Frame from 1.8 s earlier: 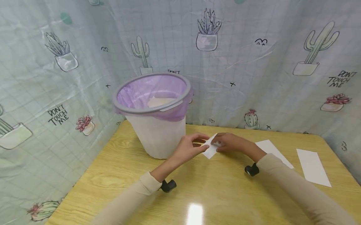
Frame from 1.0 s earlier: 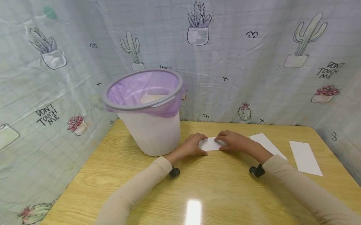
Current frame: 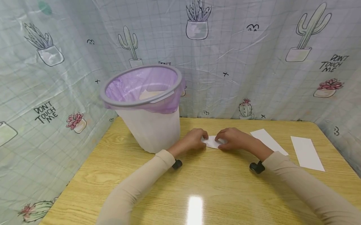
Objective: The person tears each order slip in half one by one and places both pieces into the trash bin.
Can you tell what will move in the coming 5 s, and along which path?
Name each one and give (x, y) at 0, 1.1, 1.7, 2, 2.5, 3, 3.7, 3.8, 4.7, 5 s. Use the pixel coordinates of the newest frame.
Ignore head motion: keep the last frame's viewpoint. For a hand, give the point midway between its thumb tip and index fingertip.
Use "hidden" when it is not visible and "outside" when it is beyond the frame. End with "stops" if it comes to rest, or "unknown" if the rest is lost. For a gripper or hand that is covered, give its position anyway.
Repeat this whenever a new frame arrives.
white paper order slip: (213, 142) (219, 131) (220, 130) (222, 131) (223, 129) (225, 127) (228, 128) (235, 125) (264, 122) (263, 121)
left hand: (206, 143) (215, 126) (218, 123) (218, 122) (219, 119) (219, 117) (214, 116) (212, 114) stops
right hand: (217, 145) (221, 126) (223, 124) (224, 123) (226, 120) (230, 118) (242, 119) (246, 117) (265, 112) (262, 112)

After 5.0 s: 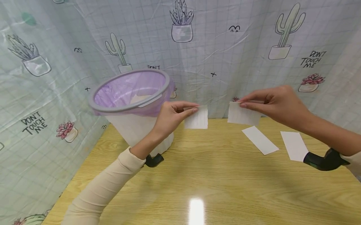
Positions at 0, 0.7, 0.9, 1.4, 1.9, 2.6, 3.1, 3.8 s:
white paper order slip: (243, 114) (236, 106) (234, 106) (229, 102) (221, 98) (208, 82) (193, 75) (184, 66)
left hand: (197, 108) (199, 103) (197, 103) (192, 102) (186, 94) (169, 73) (165, 62) (153, 49)
right hand: (242, 105) (234, 97) (231, 97) (225, 94) (216, 89) (200, 71) (185, 64) (177, 54)

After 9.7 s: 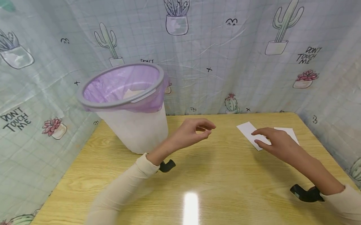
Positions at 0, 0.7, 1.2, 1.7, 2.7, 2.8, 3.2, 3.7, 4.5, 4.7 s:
white paper order slip: (253, 136) (253, 136) (253, 136) (251, 134) (249, 141) (249, 140) (249, 137) (250, 137) (246, 138) (244, 140)
left hand: (212, 131) (233, 132) (237, 131) (246, 131) (242, 142) (243, 142) (243, 141) (244, 131) (239, 128) (238, 132)
right hand: (253, 139) (256, 143) (254, 140) (253, 141) (253, 148) (253, 148) (257, 142) (258, 136) (254, 134) (252, 136)

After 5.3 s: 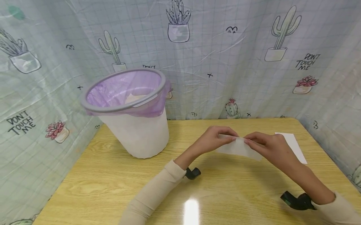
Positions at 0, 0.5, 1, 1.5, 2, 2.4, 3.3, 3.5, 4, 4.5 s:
white paper order slip: (239, 147) (230, 143) (215, 138) (210, 134) (210, 135) (240, 125) (231, 121) (224, 119) (220, 112) (207, 101)
left hand: (236, 139) (227, 133) (211, 128) (207, 123) (206, 122) (186, 107) (179, 109) (177, 108) (174, 100) (165, 90)
right hand: (245, 142) (233, 137) (218, 132) (214, 126) (216, 125) (239, 112) (230, 110) (224, 107) (218, 100) (204, 89)

